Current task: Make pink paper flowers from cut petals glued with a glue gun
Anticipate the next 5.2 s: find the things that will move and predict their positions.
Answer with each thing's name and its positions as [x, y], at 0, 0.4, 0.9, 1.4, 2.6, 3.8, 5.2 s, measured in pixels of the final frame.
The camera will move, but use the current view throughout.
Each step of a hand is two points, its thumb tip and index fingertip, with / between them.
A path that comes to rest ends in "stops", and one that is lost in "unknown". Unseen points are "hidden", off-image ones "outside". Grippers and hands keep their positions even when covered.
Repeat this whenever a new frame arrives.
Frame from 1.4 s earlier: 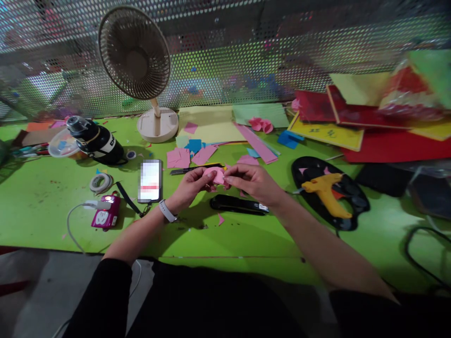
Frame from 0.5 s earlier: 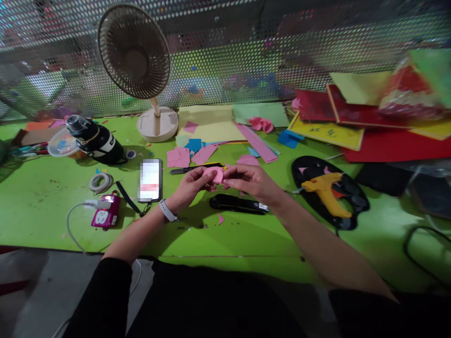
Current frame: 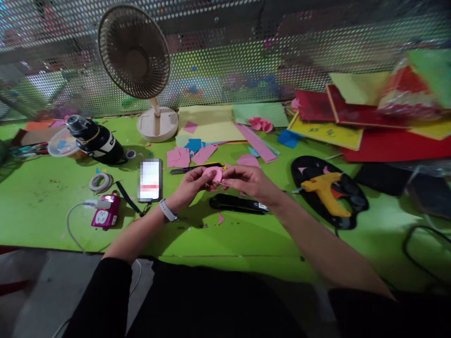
folded pink paper flower petals: [215, 174] [215, 174] [217, 176] [219, 180] [215, 187] [220, 174] [216, 177]
left hand: [215, 173]/[216, 175] [214, 173]/[215, 176] [217, 175]/[214, 178] [220, 179]/[218, 183] [219, 187]/[214, 192] [213, 178]/[216, 172] [214, 179]/[215, 171]
right hand: [222, 184]/[218, 181] [221, 184]/[218, 182] [221, 181]/[219, 181] [219, 184]/[221, 176] [222, 191]/[213, 179] [223, 177]/[219, 166] [223, 177]/[218, 174]

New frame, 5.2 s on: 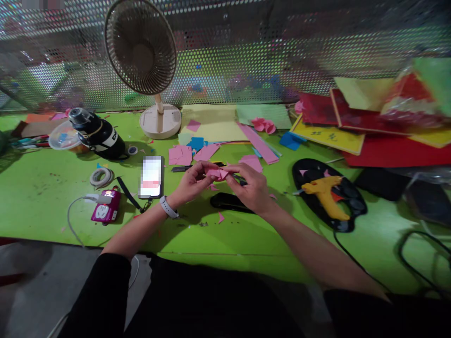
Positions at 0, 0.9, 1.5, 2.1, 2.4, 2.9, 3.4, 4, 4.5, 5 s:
left hand: [217, 177]/[218, 169] [215, 175]/[212, 165] [217, 176]/[211, 165] [215, 175]/[212, 166] [213, 174]/[212, 165] [220, 177]/[216, 166] [212, 170]/[217, 160] [213, 171]/[218, 163] [211, 175]/[220, 165] [214, 174]/[220, 167]
right hand: [226, 176]/[221, 172] [224, 177]/[217, 169] [222, 179]/[214, 172] [225, 178]/[217, 172] [228, 178]/[222, 170] [227, 176]/[223, 171] [230, 171]/[228, 168] [230, 172]/[229, 168] [229, 175]/[226, 164] [239, 167]/[230, 164]

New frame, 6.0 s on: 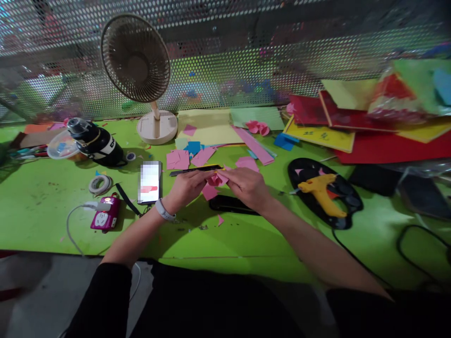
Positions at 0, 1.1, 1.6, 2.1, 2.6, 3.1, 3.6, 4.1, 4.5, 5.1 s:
folded pink paper flower petals: [218, 177] [221, 176] [218, 179] [217, 176] [223, 174] [222, 170] [224, 173] [224, 171] [232, 152] [229, 158]
left hand: [205, 178]/[215, 173] [212, 184]/[220, 166] [215, 192]/[222, 175] [210, 178]/[215, 179] [212, 176]/[213, 173] [212, 172]/[216, 165] [215, 174]/[217, 165] [214, 174]/[216, 179] [212, 169]/[213, 169] [186, 155]/[188, 154]
right hand: [225, 178]/[213, 172] [224, 178]/[214, 171] [219, 195]/[209, 174] [222, 184]/[215, 173] [224, 175]/[218, 169] [225, 172]/[223, 167] [230, 170]/[228, 169] [222, 172]/[223, 175] [237, 157]/[238, 161] [240, 162]/[239, 161]

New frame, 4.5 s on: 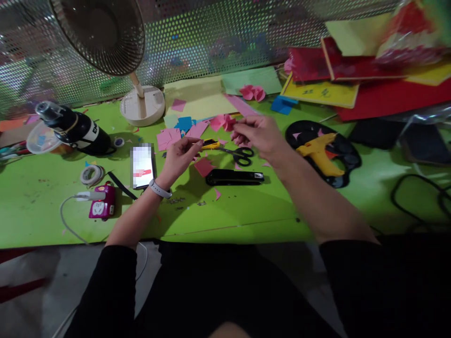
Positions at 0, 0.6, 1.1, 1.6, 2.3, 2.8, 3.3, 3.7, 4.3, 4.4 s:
small pink paper square: [204, 167] [204, 167] [205, 163] [204, 144] [208, 140] [212, 139] [217, 138] [208, 129] [202, 128] [203, 128]
black-handled scissors: [237, 154] [237, 154] [237, 154] [236, 155] [245, 155] [242, 140] [244, 133] [238, 141] [234, 157] [234, 157]
left hand: [203, 145]/[204, 144] [175, 134]/[176, 132] [199, 162]/[197, 162] [200, 144]/[194, 141] [205, 141]/[203, 135] [208, 142]/[204, 134] [220, 145]/[214, 140] [217, 140]/[210, 142] [214, 139]/[206, 140] [214, 140]/[207, 140]
right hand: [228, 128]/[229, 133] [233, 135]/[232, 134] [244, 152]/[245, 150] [243, 165]/[246, 160] [255, 165]/[254, 160] [239, 156]/[242, 145] [228, 149]/[242, 133] [234, 155]/[239, 146] [230, 174]/[233, 162] [230, 174]/[232, 162]

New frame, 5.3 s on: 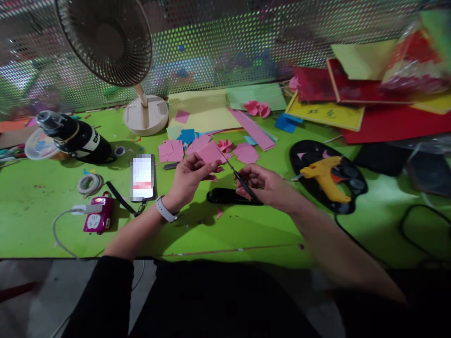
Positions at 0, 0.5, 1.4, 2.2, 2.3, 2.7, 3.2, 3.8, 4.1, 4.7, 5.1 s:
small pink paper square: [211, 155] [210, 155] [210, 155] [208, 156] [208, 158] [208, 160] [211, 165] [213, 166] [211, 169] [209, 173] [206, 173]
black-handled scissors: [239, 177] [239, 177] [239, 178] [238, 177] [238, 178] [238, 179] [237, 180] [237, 180] [238, 184] [236, 187] [258, 166]
left hand: [221, 163]/[212, 163] [220, 163]/[212, 163] [220, 163]/[213, 161] [216, 161]/[212, 162] [212, 156]/[210, 163] [212, 156]/[207, 166] [215, 160]/[209, 172] [218, 163]/[211, 175] unknown
right hand: [233, 194]/[236, 181] [233, 193]/[236, 180] [233, 193]/[237, 181] [233, 193]/[240, 184] [232, 194]/[239, 184] [234, 193]/[240, 186] [233, 197]/[240, 186] [232, 195]/[240, 188] [232, 198]/[240, 191] [227, 199]/[238, 194] [256, 181]/[254, 175]

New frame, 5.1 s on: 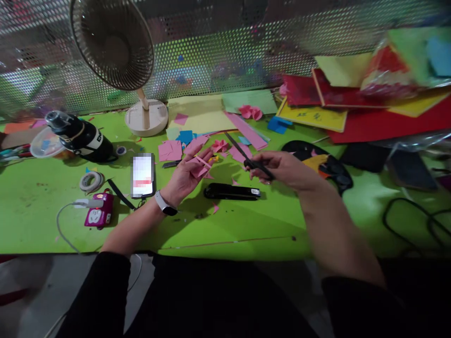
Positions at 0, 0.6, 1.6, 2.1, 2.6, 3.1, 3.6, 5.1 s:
folded pink paper flower petals: [220, 146] [220, 146] [220, 146] [220, 146] [220, 146] [215, 146] [212, 143] [198, 173]
small pink paper square: [202, 167] [200, 169] [198, 166] [193, 167] [187, 177] [185, 180] [185, 180] hidden
black-handled scissors: [250, 161] [243, 170] stops
thin pink paper strip: [203, 161] [202, 162] [223, 159] hidden hidden hidden hidden hidden
left hand: [204, 164]/[203, 144] [203, 163]/[202, 145] [206, 163]/[205, 148] [198, 167]/[197, 169] [190, 176]/[183, 176] [186, 170]/[183, 167] [186, 169]/[187, 163] [199, 179]/[192, 177]
right hand: [248, 173]/[247, 170] [246, 168]/[250, 167] [224, 168]/[227, 171] [220, 154]/[220, 155] [218, 152]/[219, 142] [217, 153]/[218, 147] [215, 145]/[218, 146] [302, 179]/[325, 167]

